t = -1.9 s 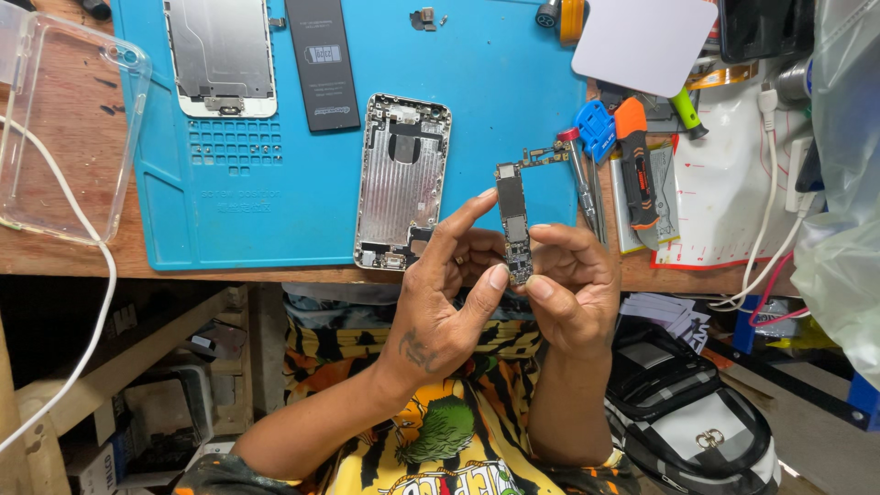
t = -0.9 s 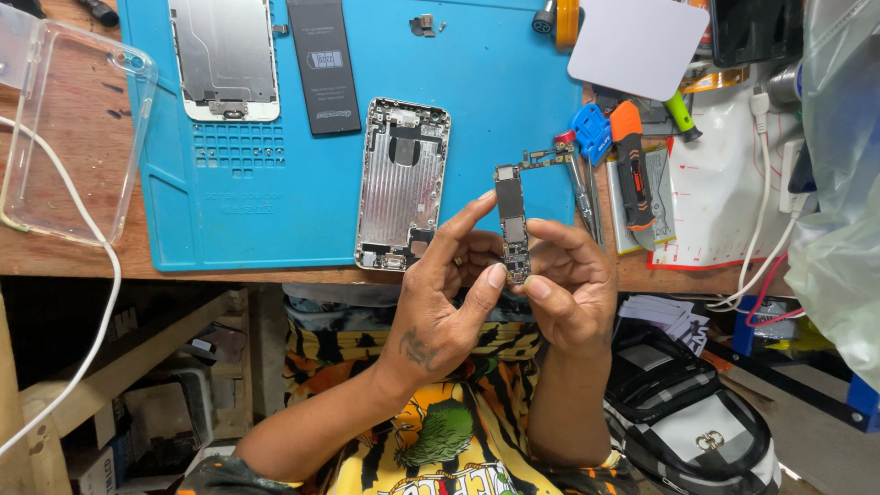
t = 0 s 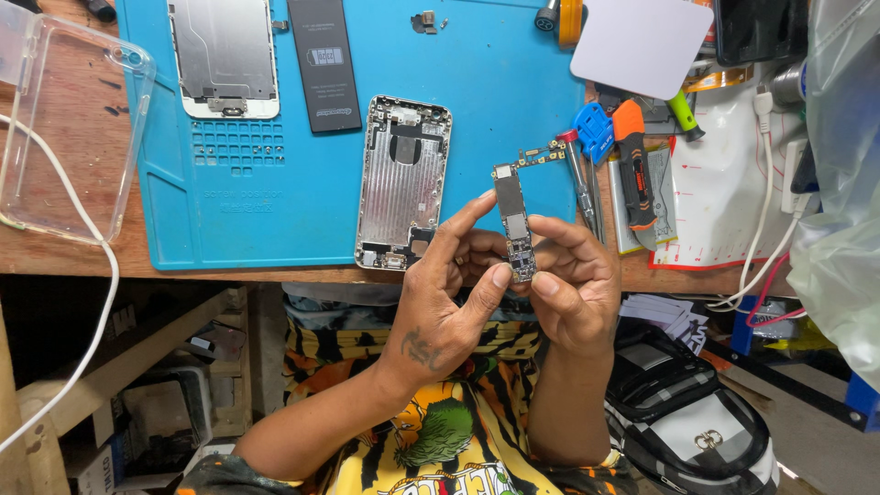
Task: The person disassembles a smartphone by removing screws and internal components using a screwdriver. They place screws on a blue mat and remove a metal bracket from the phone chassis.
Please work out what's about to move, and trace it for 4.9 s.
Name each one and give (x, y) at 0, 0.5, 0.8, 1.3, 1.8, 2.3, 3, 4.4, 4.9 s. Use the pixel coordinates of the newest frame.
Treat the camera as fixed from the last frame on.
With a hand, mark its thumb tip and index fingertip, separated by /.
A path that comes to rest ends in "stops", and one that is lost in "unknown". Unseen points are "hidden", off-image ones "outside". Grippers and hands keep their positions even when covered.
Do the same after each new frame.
left hand: (506, 272)/(493, 194) (508, 270)/(493, 195) (507, 269)/(492, 193) (505, 268)/(494, 192) (506, 269)/(494, 193) (505, 269)/(493, 193) (508, 272)/(492, 192) (521, 256)/(508, 213) (519, 258)/(505, 212)
right hand: (545, 278)/(539, 223) (545, 276)/(538, 223) (545, 275)/(539, 223) (545, 274)/(539, 222) (546, 276)/(539, 223) (545, 276)/(539, 221) (544, 277)/(539, 224) (516, 278)/(529, 224) (515, 277)/(528, 225)

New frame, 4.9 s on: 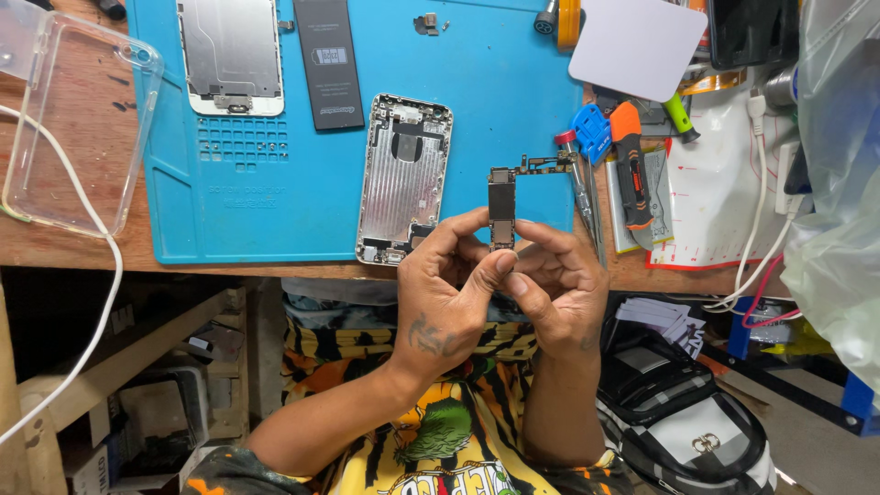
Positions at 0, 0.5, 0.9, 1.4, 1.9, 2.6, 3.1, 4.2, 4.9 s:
L-shaped phone logic board: (502, 210) (499, 210) (502, 210) (505, 210) (509, 211) (536, 256) (577, 261) (529, 120) (516, 115)
left hand: (516, 258)/(502, 212) (512, 255)/(495, 211) (492, 244)/(497, 206) (500, 247)/(500, 209) (506, 246)/(512, 229) (513, 281)/(529, 270) (499, 290)/(517, 271) (417, 274)/(392, 256) (427, 271)/(418, 268)
right hand: (512, 277)/(525, 226) (514, 276)/(527, 228) (524, 276)/(531, 224) (536, 278)/(539, 224) (542, 278)/(542, 226) (582, 294)/(552, 246) (578, 283)/(570, 251) (512, 141)/(544, 86) (502, 139)/(523, 110)

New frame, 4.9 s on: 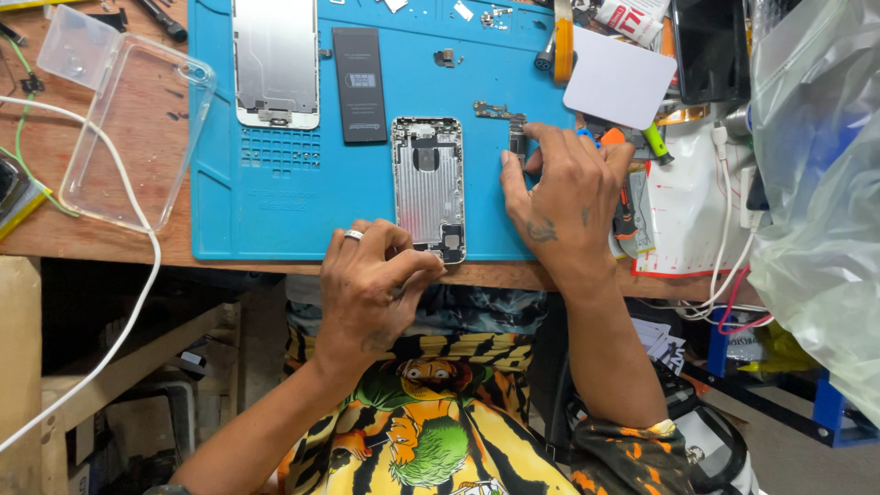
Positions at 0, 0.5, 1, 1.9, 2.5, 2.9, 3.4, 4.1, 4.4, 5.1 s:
L-shaped phone logic board: (517, 139) (520, 151) (520, 151) (520, 151) (520, 151) (520, 151) (520, 151) (521, 155) (523, 154) (480, 113)
silver phone chassis: (429, 191) (432, 186) (428, 187) (431, 188) (433, 186) (432, 186) (437, 194) (444, 209) (454, 215) (453, 225)
red-capped screwdriver: (584, 135) (584, 135) (575, 191) (575, 228) (469, 224) (492, 212) (533, 179) (544, 178) (550, 173) (504, 134)
left hand: (441, 272)/(434, 269) (434, 267)/(428, 261) (437, 269)/(427, 261) (439, 271)/(423, 237) (436, 267)/(426, 240) (437, 264)/(428, 243) (440, 274)/(431, 250) (445, 291)/(438, 268) (452, 297)/(449, 273) (457, 308)/(447, 291)
right hand: (506, 158)/(525, 135) (660, 185)/(678, 162) (578, 216)/(590, 198) (550, 238)/(595, 220) (466, 229)/(483, 196) (479, 221)/(500, 191) (510, 183)/(539, 163) (527, 182)/(552, 168) (528, 181)/(546, 165) (485, 138)/(492, 135)

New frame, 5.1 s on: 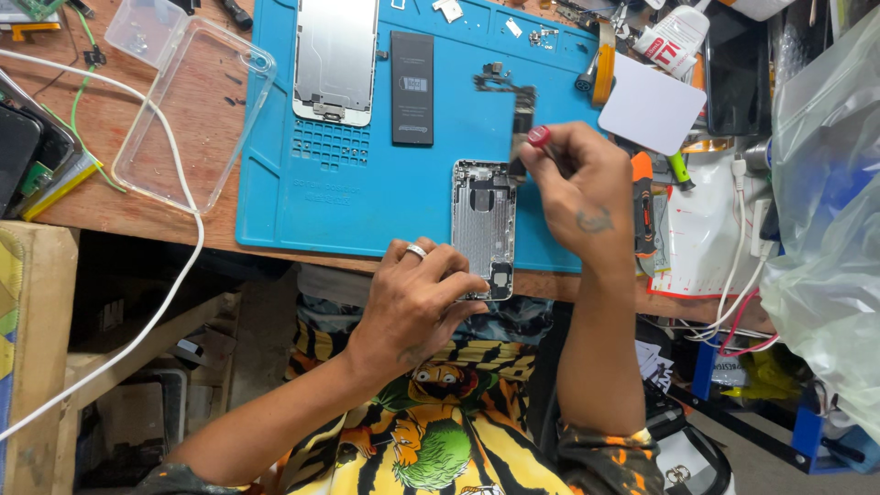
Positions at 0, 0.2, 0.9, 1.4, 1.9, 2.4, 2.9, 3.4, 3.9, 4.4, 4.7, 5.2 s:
L-shaped phone logic board: (523, 122) (496, 100) (477, 99) (477, 83) stops
silver phone chassis: (484, 228) (484, 238) (484, 239) (475, 261) (475, 260) (476, 251) (491, 225) (476, 250) stops
red-capped screwdriver: (546, 144) (522, 116) (495, 117) (419, 134) (423, 145) (431, 151) (539, 186) (601, 227) (565, 189) (581, 191) stops
black phone battery: (413, 88) (413, 88) (413, 88) (410, 81) (405, 81) (401, 82) (400, 68) stops
left hand: (486, 309)/(478, 291) (485, 321)/(479, 303) (484, 320)/(478, 304) (484, 316)/(479, 300) (487, 316)/(478, 302) (489, 315)/(477, 300) (488, 303)/(481, 285) (363, 166)/(359, 148) (352, 146)/(339, 150) (335, 142)/(332, 148) (308, 138)/(307, 134) (299, 132)/(296, 122)
right hand: (526, 146)/(532, 145) (499, 117)/(510, 98) (487, 122)/(494, 88) (401, 149)/(414, 112) (424, 143)/(414, 108) (438, 152)/(419, 115) (514, 171)/(522, 143) (569, 203)/(585, 181) (564, 198)/(574, 183) (444, 197)/(438, 179) (367, 171)/(350, 148) (350, 149)/(356, 139)

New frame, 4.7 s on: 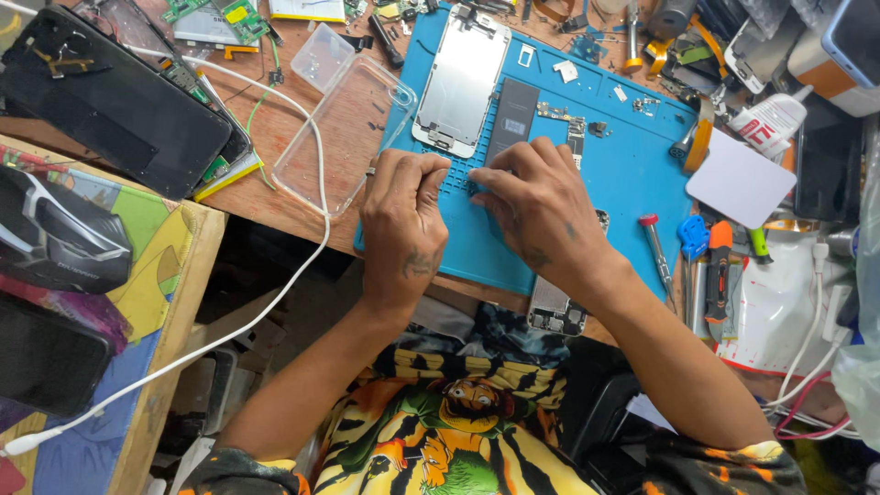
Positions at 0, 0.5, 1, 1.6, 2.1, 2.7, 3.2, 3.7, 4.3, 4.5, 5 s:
left hand: (444, 168)/(441, 164) (439, 161)/(438, 153) (440, 162)/(438, 152) (438, 161)/(434, 150) (434, 163)/(430, 151) (434, 162)/(428, 151) (434, 168)/(428, 156) stops
right hand: (480, 202)/(471, 180) (467, 180)/(474, 172) (482, 182)/(474, 179) (497, 173)/(481, 164) (483, 175)/(478, 172) (477, 177)/(472, 170) (469, 186)/(470, 179) (473, 179)/(473, 171) (477, 178)/(482, 168) (480, 173)/(486, 164) (469, 183)/(473, 175)

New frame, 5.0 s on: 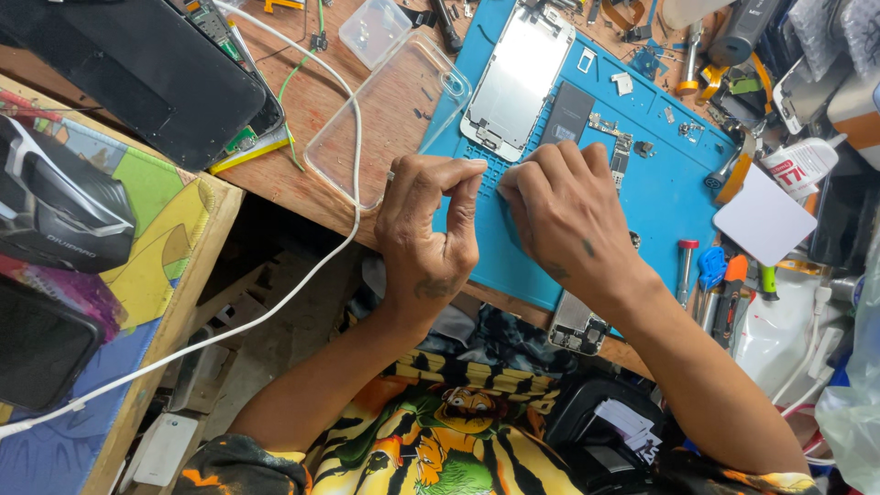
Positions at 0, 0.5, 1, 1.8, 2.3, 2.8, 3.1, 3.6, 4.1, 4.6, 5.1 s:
right hand: (507, 192)/(514, 185) (508, 193)/(518, 184) (502, 182)/(499, 172) (499, 176)/(492, 169) (512, 187)/(500, 181) (499, 185)/(508, 173) (488, 187)/(498, 172) (489, 179)/(486, 168) (484, 179)/(481, 164) (496, 184)/(500, 174) (504, 174)/(504, 163)

